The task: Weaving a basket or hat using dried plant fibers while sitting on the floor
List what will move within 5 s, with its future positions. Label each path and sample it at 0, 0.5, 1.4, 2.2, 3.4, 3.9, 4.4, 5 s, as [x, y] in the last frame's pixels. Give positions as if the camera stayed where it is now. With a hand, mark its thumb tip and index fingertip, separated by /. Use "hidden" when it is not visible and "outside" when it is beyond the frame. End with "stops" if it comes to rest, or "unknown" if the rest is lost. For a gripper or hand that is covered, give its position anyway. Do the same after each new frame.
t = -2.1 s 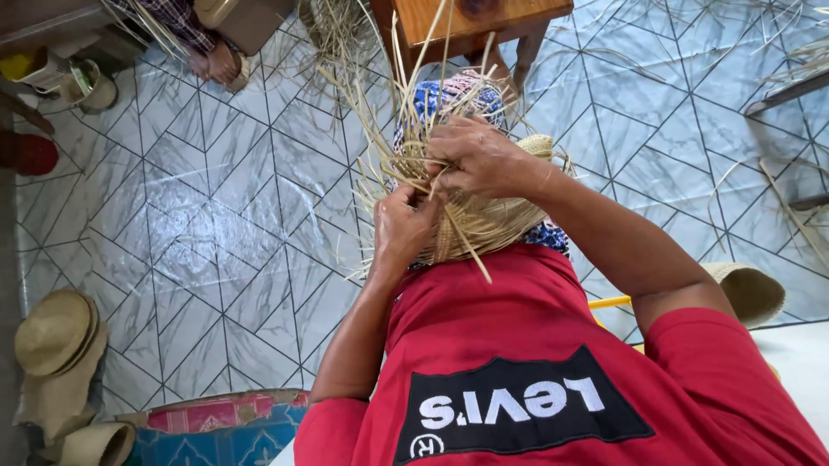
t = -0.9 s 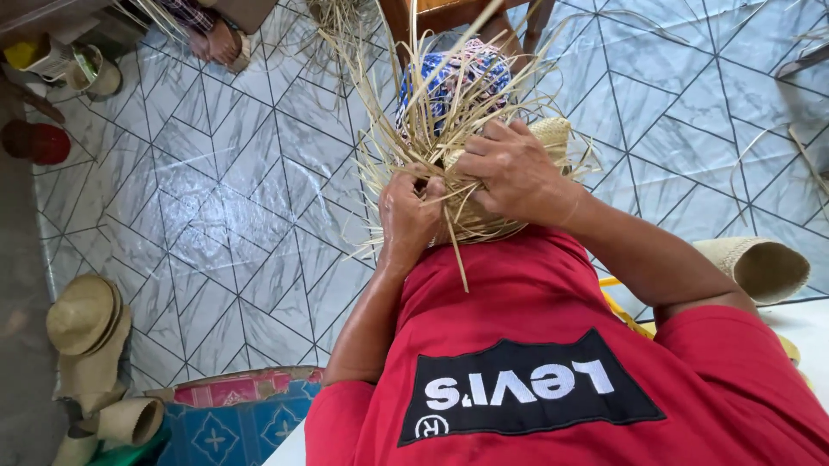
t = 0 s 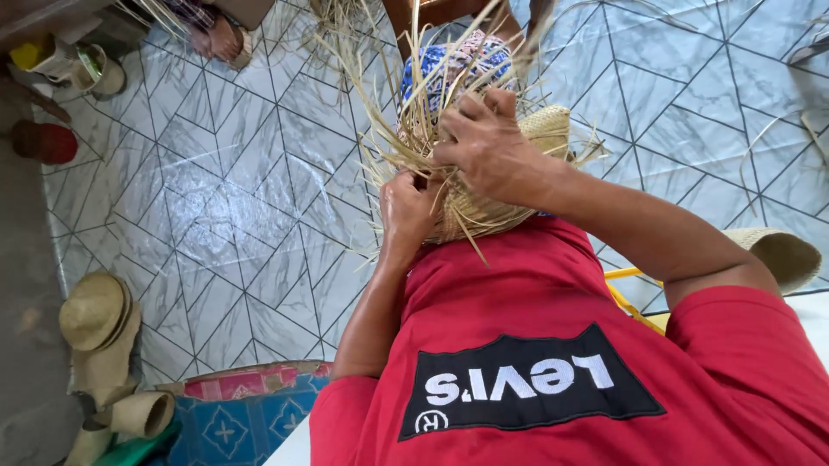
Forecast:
partly woven straw basket with loose fibers: [482, 175] [476, 176] [467, 184] [468, 182] [474, 185] [474, 186] [472, 186] [461, 180]
left hand: [450, 172]/[440, 193] [433, 170]/[435, 175] [436, 164]/[437, 170] [454, 184]/[445, 185] [390, 140]/[395, 159] [388, 139]/[393, 158] [378, 141]/[386, 154] [422, 191]/[423, 189]
right hand: [452, 146]/[444, 154] [439, 160]/[453, 166] [517, 388]/[473, 373] [461, 221]/[461, 177] [463, 211]/[447, 189] [463, 212]/[450, 189] [462, 209]/[445, 185] [461, 204]/[449, 175]

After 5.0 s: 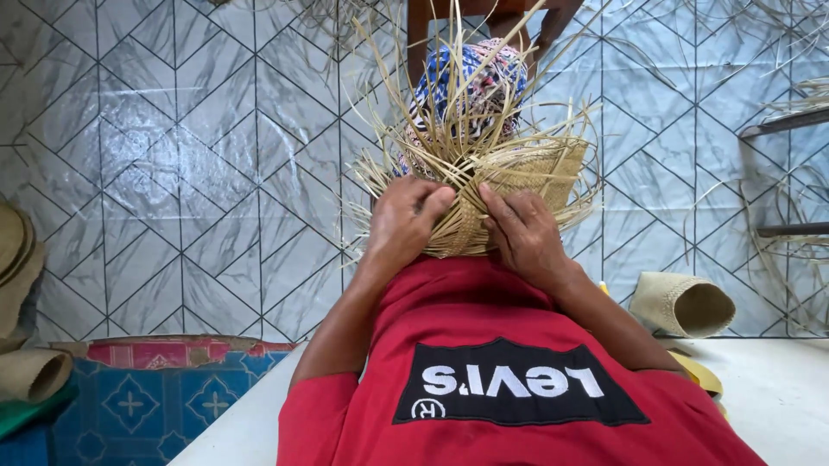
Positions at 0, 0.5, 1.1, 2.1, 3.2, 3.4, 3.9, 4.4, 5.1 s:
partly woven straw basket with loose fibers: [490, 194] [494, 191] [503, 184] [489, 176] [495, 173] [500, 174] [500, 199] stops
left hand: [449, 195]/[445, 193] [510, 205]/[475, 221] [484, 174]/[466, 182] [452, 194]/[458, 174] [370, 201]/[440, 157] [473, 179]/[458, 155] [499, 209]/[472, 212] [497, 208]/[466, 217] [486, 187]/[467, 199]
right hand: [483, 217]/[480, 187] [493, 236]/[495, 208] [496, 222]/[490, 199] [482, 229]/[517, 164] [480, 214]/[495, 202] [473, 217]/[489, 206] [507, 206]/[523, 193] [499, 198]/[511, 203] [490, 187]/[503, 187]

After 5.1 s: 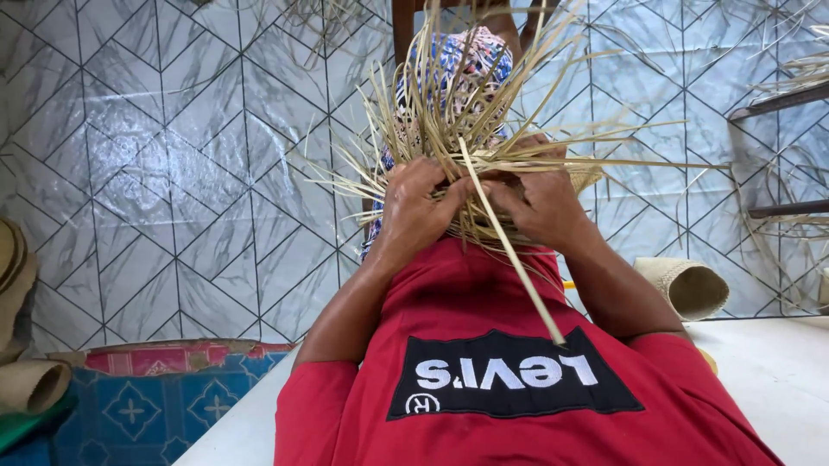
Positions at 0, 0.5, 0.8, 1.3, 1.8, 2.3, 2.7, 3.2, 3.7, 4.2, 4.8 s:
partly woven straw basket with loose fibers: [486, 188] [493, 182] [507, 180] [514, 183] [494, 182] [489, 190] [482, 196] [481, 193] [485, 191] [485, 187] [476, 160]
left hand: [474, 178]/[455, 191] [481, 154]/[471, 166] [474, 154]/[472, 166] [474, 173]/[454, 174] [459, 173]/[451, 173] [449, 201]/[437, 196] [444, 193]/[438, 184] [452, 191]/[441, 186] [438, 194]/[433, 191] [444, 196]/[438, 192] [467, 97]/[463, 91]
right hand: [477, 178]/[492, 177] [493, 167]/[502, 157] [450, 250]/[443, 244] [437, 246]/[416, 235] [481, 160]/[489, 135] [466, 185]/[477, 157] [469, 173]/[481, 150] [460, 172]/[482, 157] [465, 177]/[466, 153] [496, 160]/[496, 141] [537, 129]/[524, 123]

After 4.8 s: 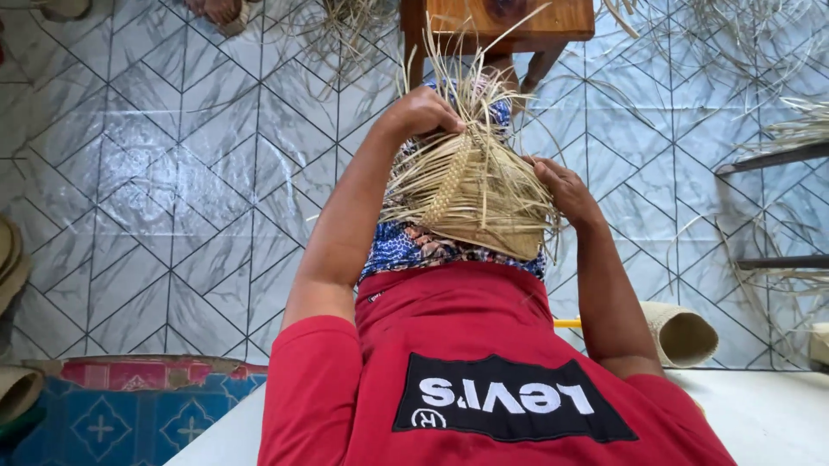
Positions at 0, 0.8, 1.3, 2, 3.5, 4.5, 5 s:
partly woven straw basket with loose fibers: [473, 192] [500, 124] [528, 116] [507, 191] [483, 186] [505, 186] [486, 195]
left hand: [467, 132]/[464, 127] [485, 62]/[482, 68] unknown
right hand: [532, 166]/[519, 160] [589, 142]/[593, 109] [624, 149]/[635, 114] [583, 177]/[569, 170] [584, 168]/[553, 173] [598, 173]/[561, 166] [579, 170]/[549, 166]

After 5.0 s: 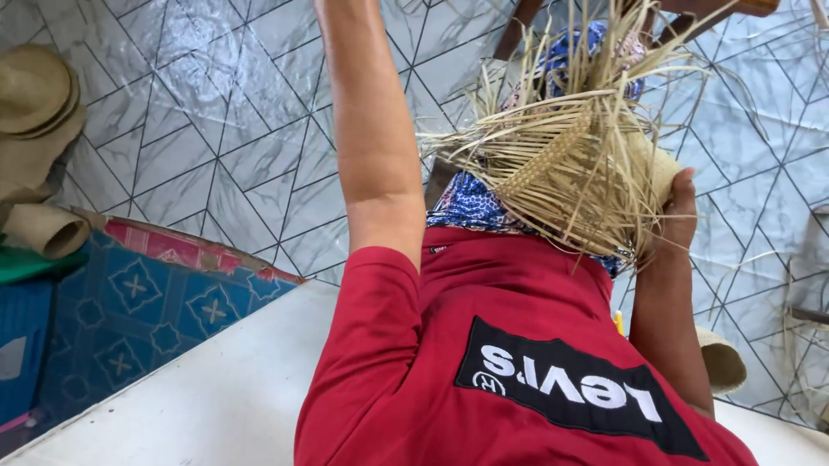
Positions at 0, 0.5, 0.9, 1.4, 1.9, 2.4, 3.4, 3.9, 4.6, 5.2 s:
partly woven straw basket with loose fibers: [570, 175] [563, 187] [582, 194] [585, 200] [587, 186] [556, 194] [571, 188] [557, 189] [572, 197] [578, 193]
right hand: [692, 173]/[653, 161] [683, 174]/[653, 174] [702, 193]/[682, 173] [704, 196]/[686, 175] [704, 181]/[716, 160] [570, 130]/[566, 90] [554, 135]/[565, 131] [542, 113]/[551, 118] [596, 144]/[601, 134] [594, 176]/[576, 178]

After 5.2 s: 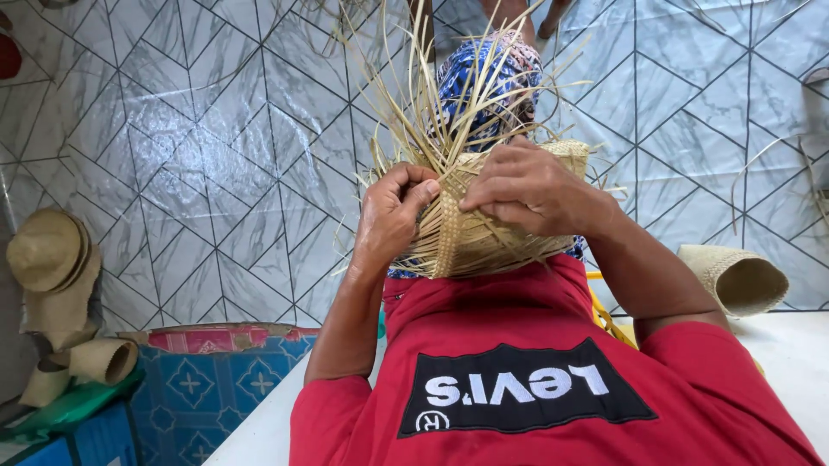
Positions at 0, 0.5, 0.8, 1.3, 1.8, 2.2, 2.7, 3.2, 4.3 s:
left hand: [436, 187]/[437, 186] [437, 182]/[441, 178] [444, 184]/[445, 178] [438, 182]/[439, 180] [444, 180]/[436, 183] [435, 179]/[432, 181] [442, 179]/[437, 183] [454, 181]/[446, 188] [449, 172]/[441, 177]
right hand: [482, 203]/[469, 209] [463, 215]/[436, 212] [461, 146]/[443, 149] [446, 166]/[472, 161] [460, 155]/[478, 151] [497, 99]/[507, 102] [450, 161]/[457, 159] [440, 164]/[455, 158] [458, 210]/[465, 207]

